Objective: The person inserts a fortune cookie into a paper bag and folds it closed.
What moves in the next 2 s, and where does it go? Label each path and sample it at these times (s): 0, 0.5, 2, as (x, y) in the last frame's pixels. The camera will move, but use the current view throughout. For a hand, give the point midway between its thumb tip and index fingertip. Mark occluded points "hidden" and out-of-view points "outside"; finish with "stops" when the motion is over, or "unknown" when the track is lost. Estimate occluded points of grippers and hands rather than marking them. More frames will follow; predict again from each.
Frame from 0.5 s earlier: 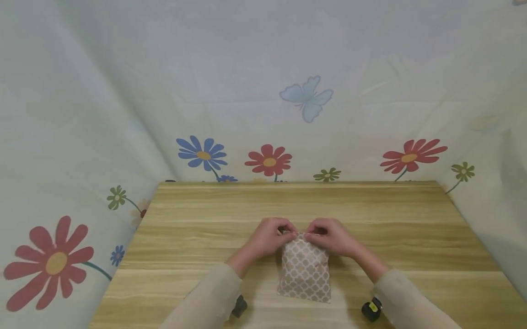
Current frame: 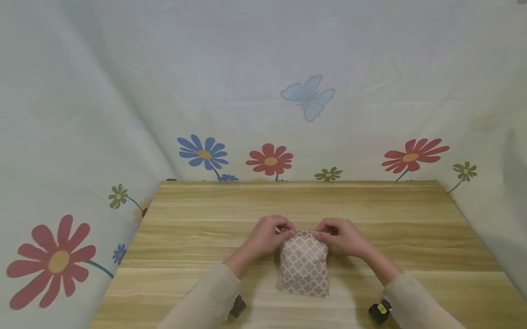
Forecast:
left hand: (289, 231) (287, 231) (276, 229)

